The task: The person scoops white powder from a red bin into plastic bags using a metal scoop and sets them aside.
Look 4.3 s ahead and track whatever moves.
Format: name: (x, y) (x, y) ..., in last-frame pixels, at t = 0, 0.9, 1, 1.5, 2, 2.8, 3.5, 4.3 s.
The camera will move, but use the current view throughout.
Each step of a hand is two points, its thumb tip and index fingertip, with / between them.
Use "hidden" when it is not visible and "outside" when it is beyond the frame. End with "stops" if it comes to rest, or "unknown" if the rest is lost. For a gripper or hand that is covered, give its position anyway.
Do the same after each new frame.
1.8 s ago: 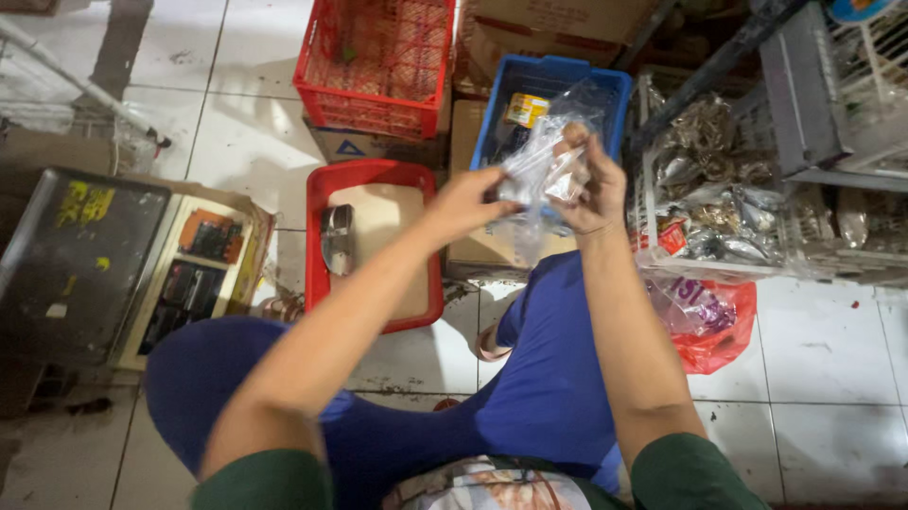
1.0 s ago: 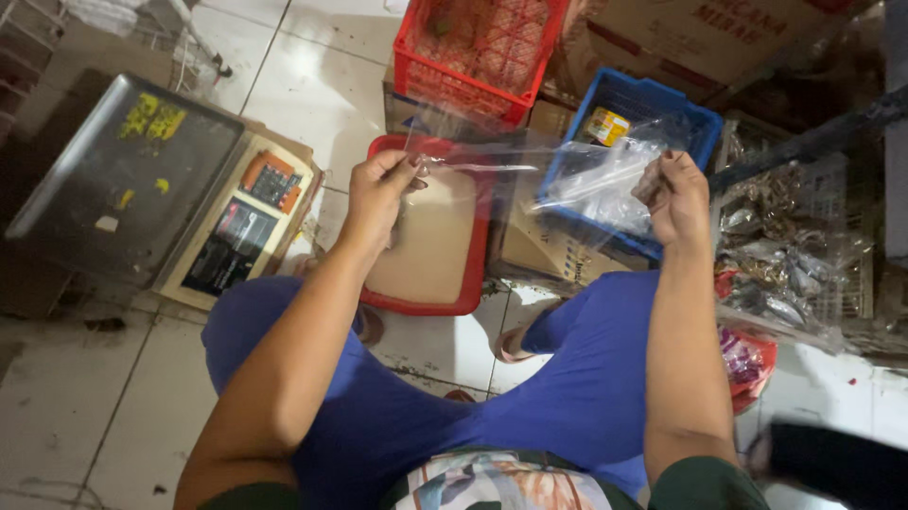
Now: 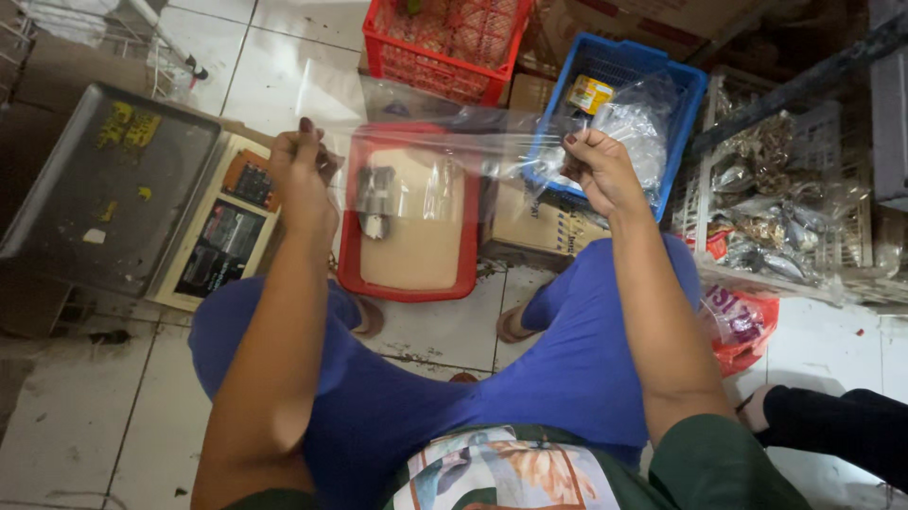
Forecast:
clear plastic bag: (447, 135) (460, 149) (462, 151) (468, 157) (442, 135) (457, 128) (389, 176) (406, 170)
left hand: (306, 125)/(310, 143) (341, 139)/(343, 141) (340, 138)/(344, 149) (340, 138)/(346, 141) (315, 134)/(317, 136) (360, 150)/(352, 146) (371, 152)/(366, 155) (404, 176)/(395, 165)
right hand: (573, 141)/(575, 144) (582, 131)/(576, 137) (585, 130)/(580, 139) (595, 125)/(589, 134) (566, 142)/(563, 140) (569, 146)/(594, 111) (405, 162)/(410, 162) (422, 176)/(421, 163)

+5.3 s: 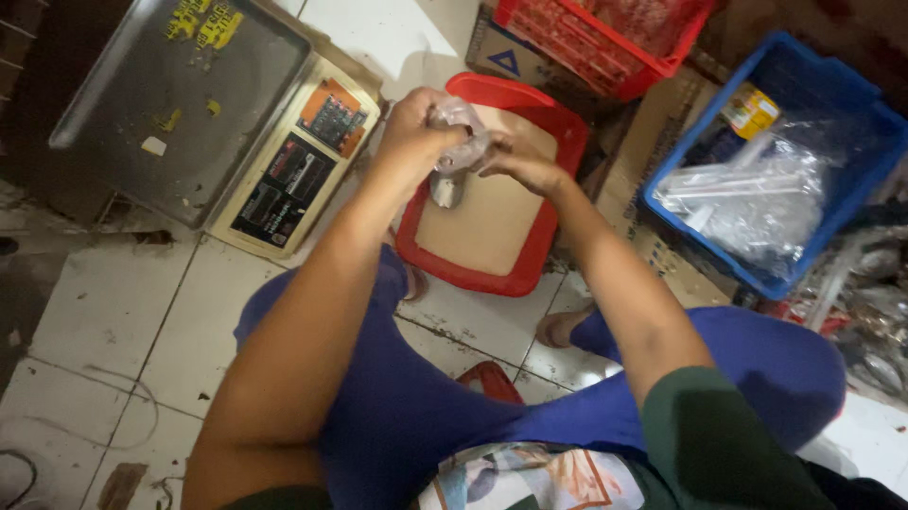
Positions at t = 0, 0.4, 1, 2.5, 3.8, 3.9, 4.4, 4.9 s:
clear plastic bag: (460, 136) (467, 135) (444, 125) (515, 154) (456, 152) (447, 146) (438, 144) (447, 147)
metal scoop: (447, 187) (451, 197) (508, 141) (576, 194) (521, 175) (517, 163) (470, 189) (471, 231)
left hand: (464, 131)/(461, 106) (457, 127)/(450, 110) (454, 116)/(436, 103) (527, 138)/(522, 116) (457, 126)/(455, 125) (454, 122)/(447, 124) (429, 107)/(432, 115) (443, 114)/(447, 122)
right hand: (487, 161)/(476, 140) (440, 164)/(441, 148) (524, 148)/(528, 148) (620, 178)/(627, 188) (541, 171)/(550, 172) (537, 157)/(538, 158) (468, 196)/(475, 196) (482, 205)/(488, 217)

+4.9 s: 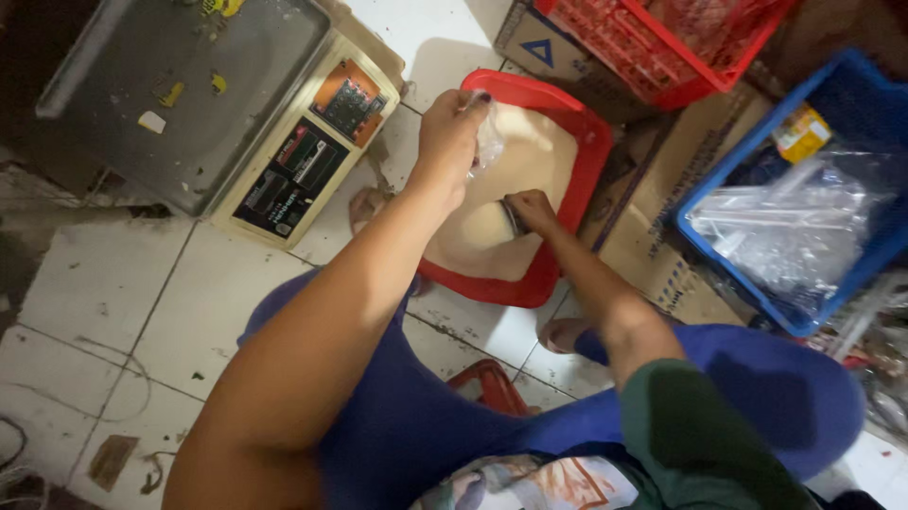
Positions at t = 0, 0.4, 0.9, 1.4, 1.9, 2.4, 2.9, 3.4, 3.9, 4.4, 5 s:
clear plastic bag: (484, 137) (533, 140) (542, 183) (531, 157) (498, 153) (497, 158) (502, 155) (528, 144) (535, 207) (535, 176) (497, 153)
metal scoop: (492, 222) (589, 186) (588, 206) (575, 173) (579, 150) (512, 227) (503, 238) (588, 197) (569, 214) (573, 192) (539, 178)
left hand: (485, 100)/(486, 109) (534, 106)/(534, 113) (568, 124)/(578, 125) (536, 110)/(544, 112) (489, 121)/(487, 121) (489, 123)/(490, 128) (494, 118)/(495, 123) (519, 110)/(527, 110) (567, 110)/(576, 104) (542, 105)/(555, 92) (486, 114)/(494, 108)
right hand: (506, 194)/(510, 207) (642, 154)/(629, 158) (607, 158)/(635, 151) (608, 135)/(643, 124) (568, 165)/(567, 150) (500, 243)/(504, 241) (519, 214)/(512, 218) (639, 164)/(632, 171) (594, 166)/(627, 165) (615, 146)/(638, 143) (559, 182)/(563, 181)

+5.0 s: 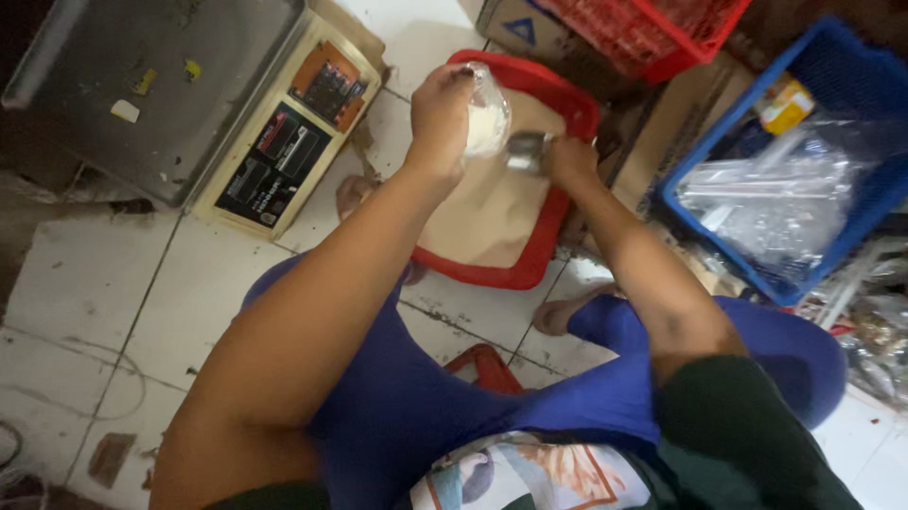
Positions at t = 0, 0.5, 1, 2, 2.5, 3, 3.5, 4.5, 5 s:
clear plastic bag: (484, 119) (484, 116) (495, 124) (521, 225) (516, 191) (529, 178) (561, 205) (476, 202) (409, 188)
metal scoop: (529, 152) (482, 206) (499, 218) (594, 139) (602, 130) (532, 230) (502, 226) stops
left hand: (470, 77)/(478, 70) (468, 82)/(478, 81) (481, 79)/(491, 77) (557, 83)/(576, 70) (542, 67)/(558, 58) (532, 82)/(543, 76) (564, 130)/(575, 128) (467, 123)/(459, 124) (402, 127)/(399, 134)
right hand: (549, 156)/(554, 154) (473, 222)/(475, 223) (513, 190)/(507, 194) (629, 126)/(671, 108) (661, 123)/(649, 134) (539, 225)/(532, 225) (566, 177)/(567, 185) (576, 231)/(563, 231) (554, 233)/(548, 230)

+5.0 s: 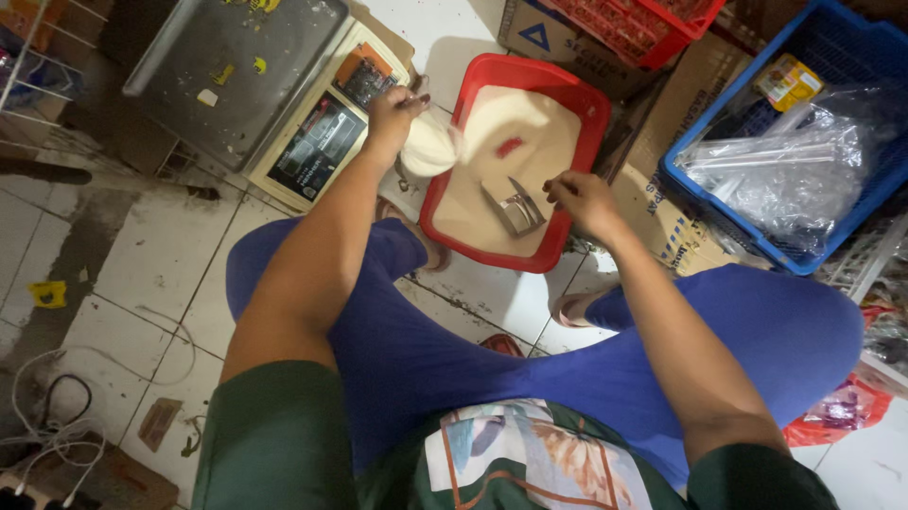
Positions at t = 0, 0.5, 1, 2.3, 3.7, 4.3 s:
pack of clear plastic bags: (780, 167) (780, 167) (780, 167) (794, 143) (774, 163) (774, 163)
clear plastic bag: hidden hidden hidden hidden (553, 130) (539, 143)
left hand: (424, 105)/(422, 111) (428, 112)/(418, 112) (432, 125)/(430, 124) (547, 174)/(556, 157) (541, 162)/(526, 151) (539, 161)/(520, 140)
right hand: (552, 187)/(549, 189) (548, 199)/(550, 195) (531, 208)/(535, 209) (712, 148)/(708, 133) (581, 228)/(585, 213) (537, 239)/(542, 229)

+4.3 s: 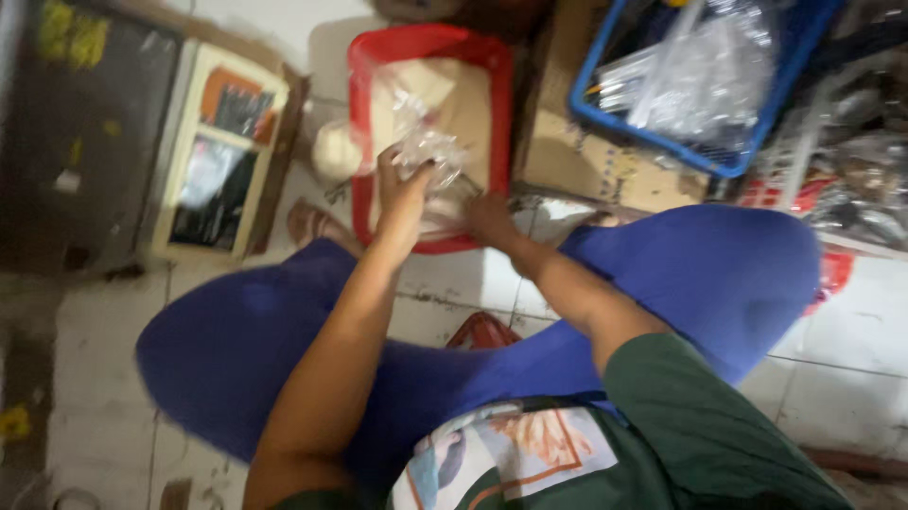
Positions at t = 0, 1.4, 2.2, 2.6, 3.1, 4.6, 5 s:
metal scoop: (460, 191) (460, 191) (460, 191) (460, 191) (419, 200) (408, 237) (416, 214)
clear plastic bag: (426, 144) (449, 178) (408, 161) (375, 147) (294, 141) (321, 161) (328, 157)
left hand: (430, 168)/(403, 145) (469, 210)/(454, 186) (399, 178)/(382, 145) (343, 132)/(329, 109) (302, 143)/(283, 121) (310, 153)/(289, 134) (313, 136)/(290, 120)
right hand: (472, 224)/(474, 211) (480, 217)/(471, 194) (441, 154)/(440, 111) (419, 140)/(407, 136) (417, 207)/(431, 191) (421, 216)/(426, 221) (428, 182)/(424, 192)

